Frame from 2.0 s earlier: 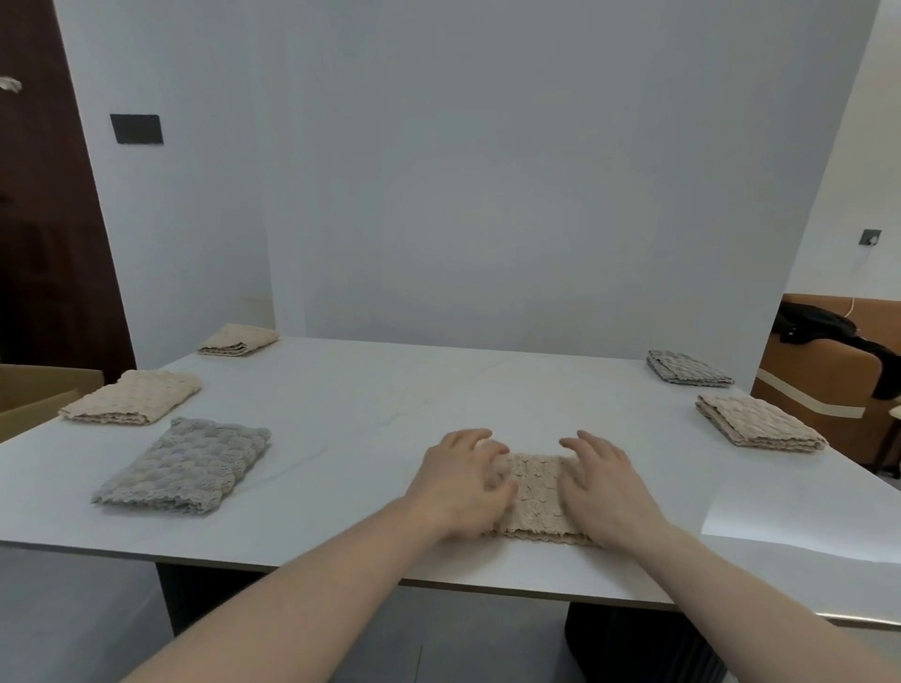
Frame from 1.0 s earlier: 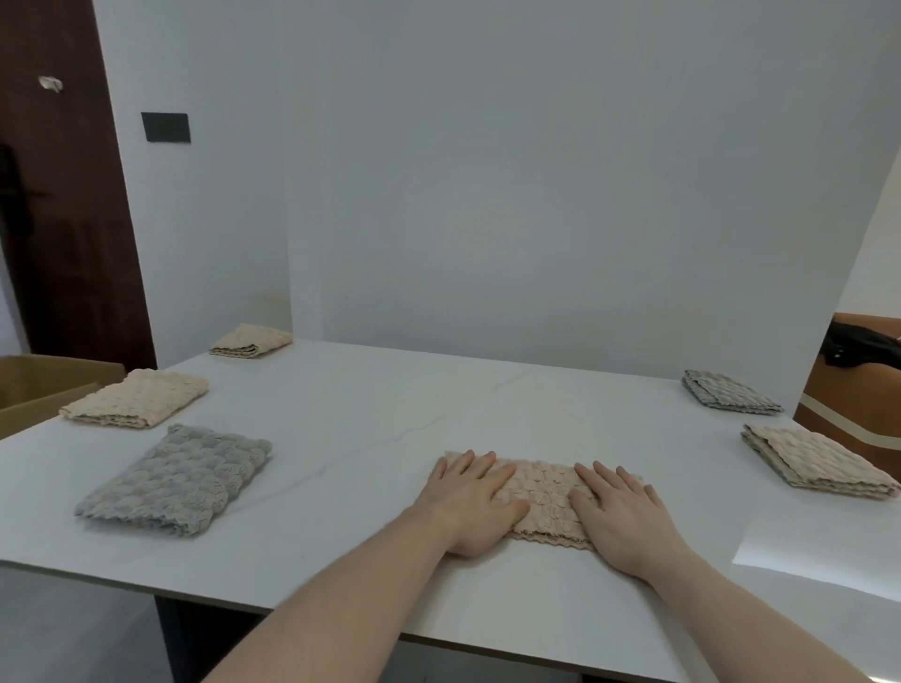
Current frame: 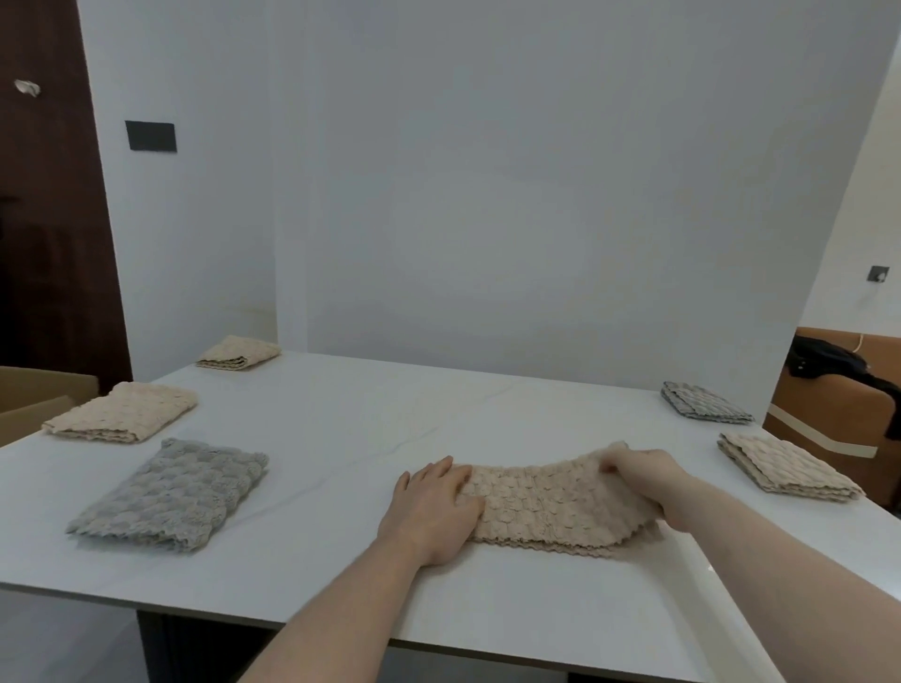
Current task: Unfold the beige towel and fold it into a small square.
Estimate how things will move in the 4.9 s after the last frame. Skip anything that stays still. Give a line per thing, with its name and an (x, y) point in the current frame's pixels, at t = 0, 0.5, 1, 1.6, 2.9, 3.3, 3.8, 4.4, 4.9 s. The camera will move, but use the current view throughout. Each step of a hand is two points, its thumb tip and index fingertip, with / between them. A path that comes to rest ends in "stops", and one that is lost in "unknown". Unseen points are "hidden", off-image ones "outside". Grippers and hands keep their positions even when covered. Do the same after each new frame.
beige textured towel: (542, 504) (500, 504) (494, 494) (479, 494) (485, 498) (487, 494) (488, 494) (491, 479) (518, 454)
left hand: (474, 493)/(469, 460) (440, 471)/(455, 463) (464, 474)/(442, 452) (449, 474)/(453, 441) (466, 495)/(459, 454) (468, 493)/(445, 452) (469, 492)/(448, 452) (475, 477)/(450, 439) (503, 457)/(472, 432)
right hand: (602, 469)/(612, 480) (501, 433)/(503, 444) (529, 469)/(520, 460) (498, 498)/(500, 451) (503, 503)/(517, 468) (508, 504)/(526, 472) (514, 495)/(532, 464) (508, 502)/(507, 469) (544, 453)/(563, 436)

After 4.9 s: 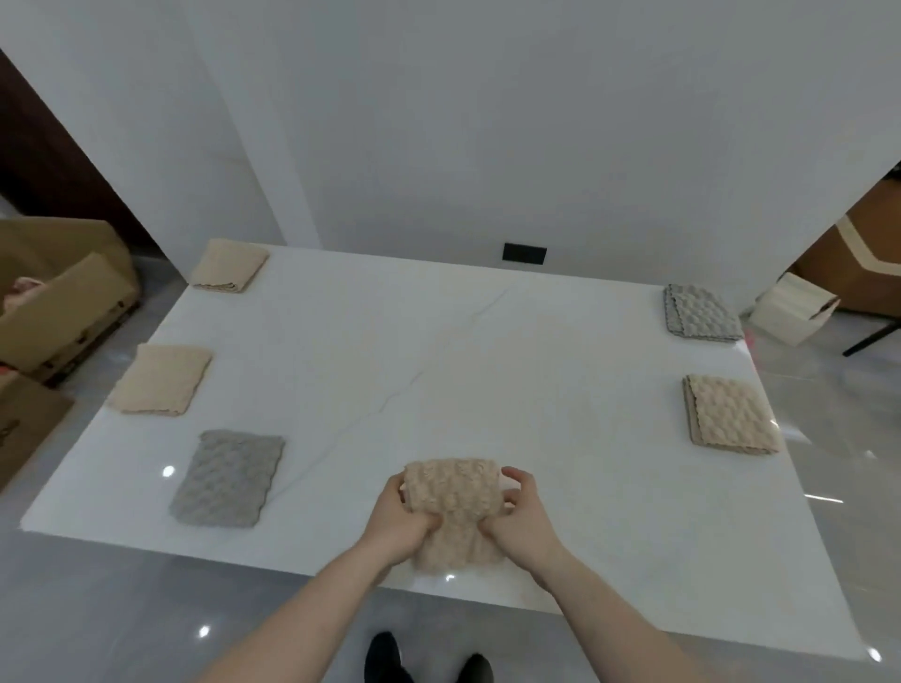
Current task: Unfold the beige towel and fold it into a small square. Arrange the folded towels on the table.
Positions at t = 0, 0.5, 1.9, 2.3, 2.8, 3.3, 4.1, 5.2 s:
beige textured towel: (455, 510) (480, 533) (689, 525) (685, 522) (689, 531) (669, 529) (689, 519) (695, 529)
left hand: (440, 522)/(424, 479) (451, 528)/(453, 513) (680, 511)/(641, 485) (671, 563)/(656, 520) (663, 580)/(644, 519) (645, 567)/(620, 529) (731, 554)/(717, 546) (676, 542)/(656, 542)
right hand: (472, 517)/(500, 475) (505, 541)/(510, 524) (715, 531)/(714, 509) (729, 558)/(694, 516) (718, 544)/(683, 509) (692, 537)/(671, 503) (710, 515)/(703, 513) (719, 518)/(698, 502)

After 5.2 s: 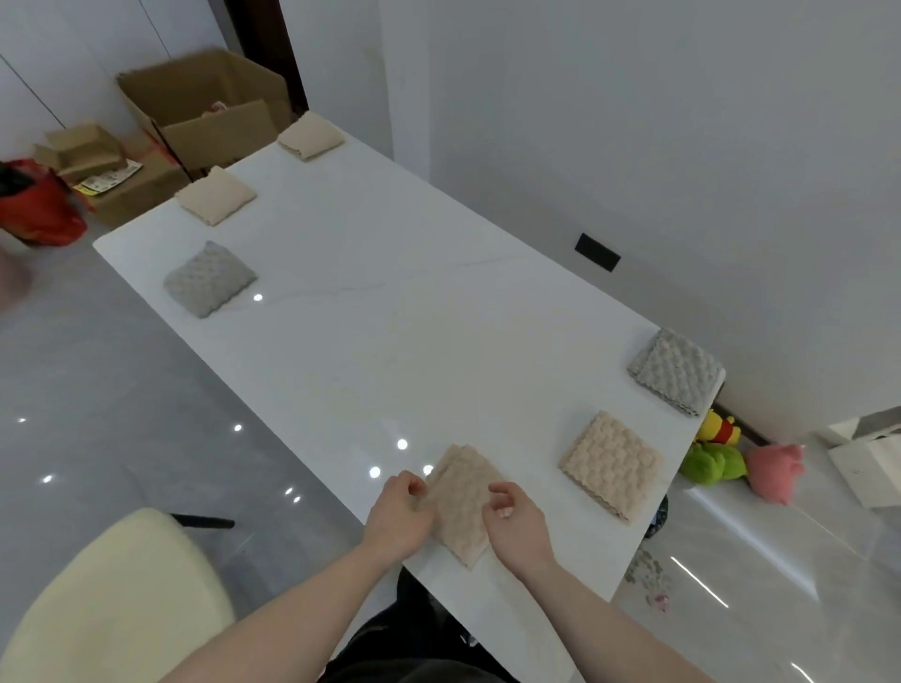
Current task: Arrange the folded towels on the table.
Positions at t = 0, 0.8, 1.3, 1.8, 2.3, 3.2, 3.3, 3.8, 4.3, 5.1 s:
left hand: (438, 498)/(429, 492) (427, 539)/(459, 489) (583, 475)/(573, 451) (621, 468)/(633, 461) (650, 477)/(665, 476) (601, 502)/(603, 480) (599, 500)/(601, 464) (617, 429)/(615, 413) (676, 375)/(662, 365) (695, 381)/(710, 379)
right hand: (489, 508)/(488, 490) (477, 583)/(477, 521) (626, 526)/(646, 484) (670, 494)/(666, 465) (660, 453)/(652, 461) (637, 531)/(626, 488) (635, 530)/(625, 484) (691, 457)/(685, 429) (697, 402)/(697, 379) (723, 370)/(715, 373)

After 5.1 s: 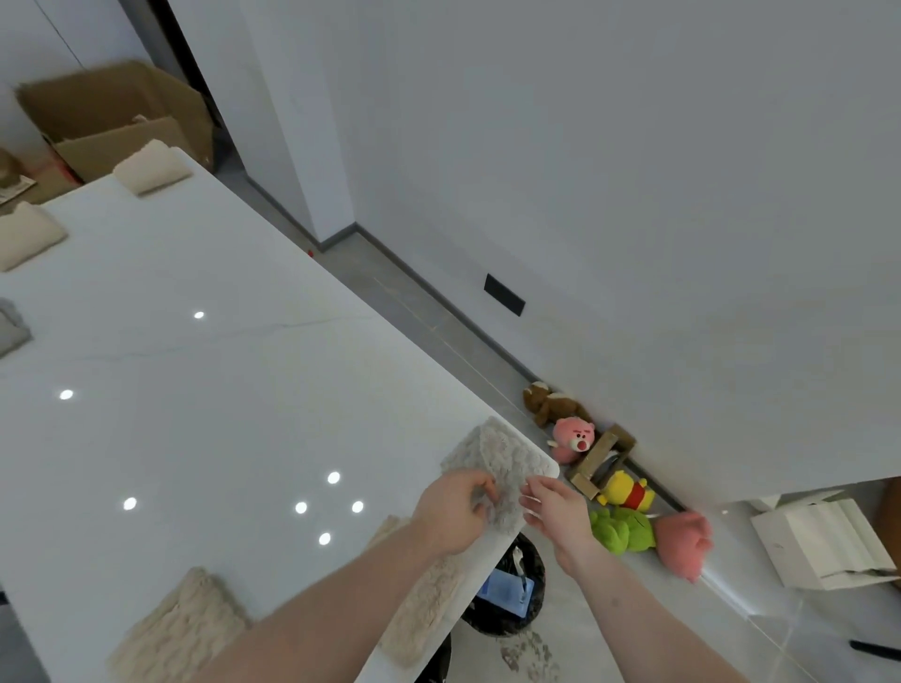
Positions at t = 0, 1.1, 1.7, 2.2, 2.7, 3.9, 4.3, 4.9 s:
gray textured towel: (11, 327) (11, 327) (11, 327) (11, 327) (11, 327) outside outside outside
left hand: (477, 503)/(495, 502) (456, 517)/(480, 479) (419, 516)/(439, 469) outside outside outside outside outside
right hand: (529, 482)/(523, 483) (508, 540)/(509, 487) (500, 516)/(502, 477) outside/(186, 621) outside/(22, 681) outside outside outside

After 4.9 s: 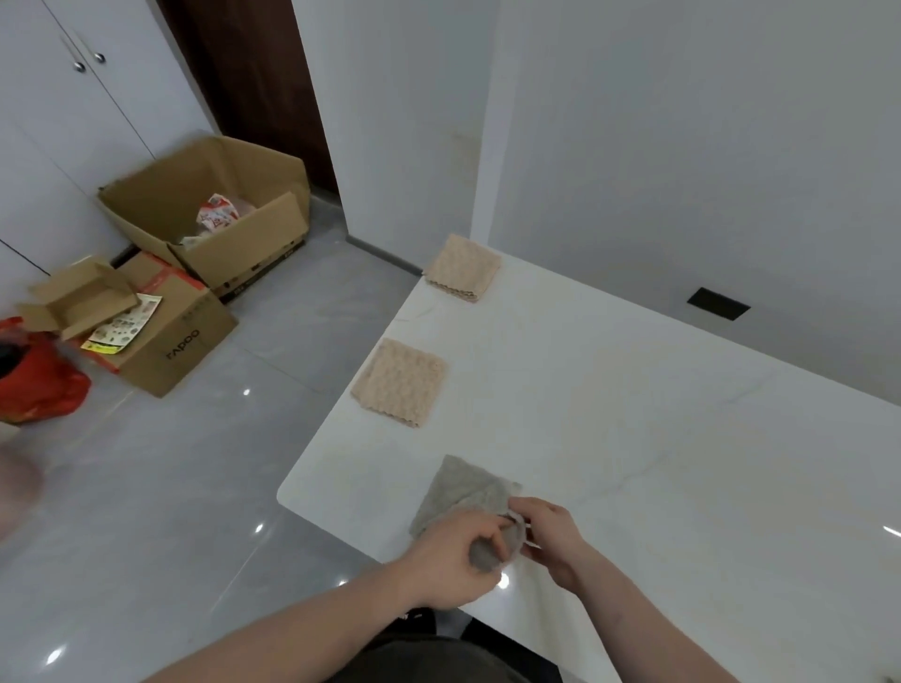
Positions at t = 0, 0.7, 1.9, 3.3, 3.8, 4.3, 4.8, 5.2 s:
left hand: (499, 565)/(501, 555) (421, 520)/(426, 503) (375, 408)/(375, 384) (359, 390)/(373, 367) (362, 373)/(381, 369) (426, 272)/(437, 268) (431, 269)/(455, 247) (430, 268)/(455, 247)
right hand: (510, 510)/(504, 516) (497, 526)/(496, 505) (440, 446)/(441, 420) (397, 419)/(404, 392) (396, 410)/(397, 387) (432, 314)/(443, 303) (446, 305)/(459, 297) (451, 295)/(472, 286)

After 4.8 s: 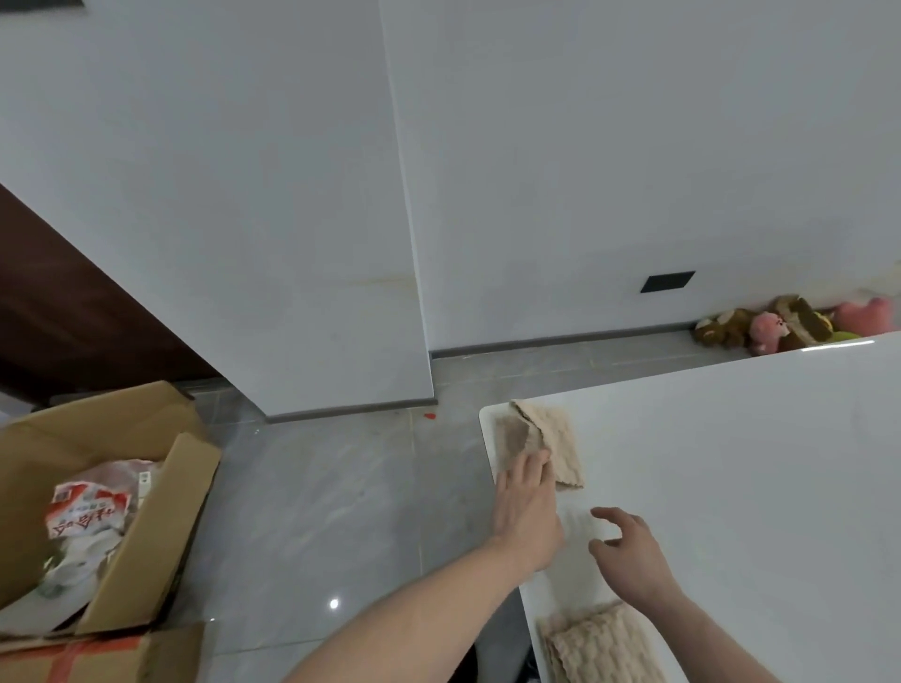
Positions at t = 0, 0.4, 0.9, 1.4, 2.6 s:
left hand: (547, 511)/(546, 459) (548, 513)/(545, 457) (537, 511)/(524, 467) (588, 604)/(588, 555) outside
right hand: (600, 547)/(591, 514) (596, 529)/(592, 488) (564, 506)/(563, 467) (668, 619)/(655, 567) outside

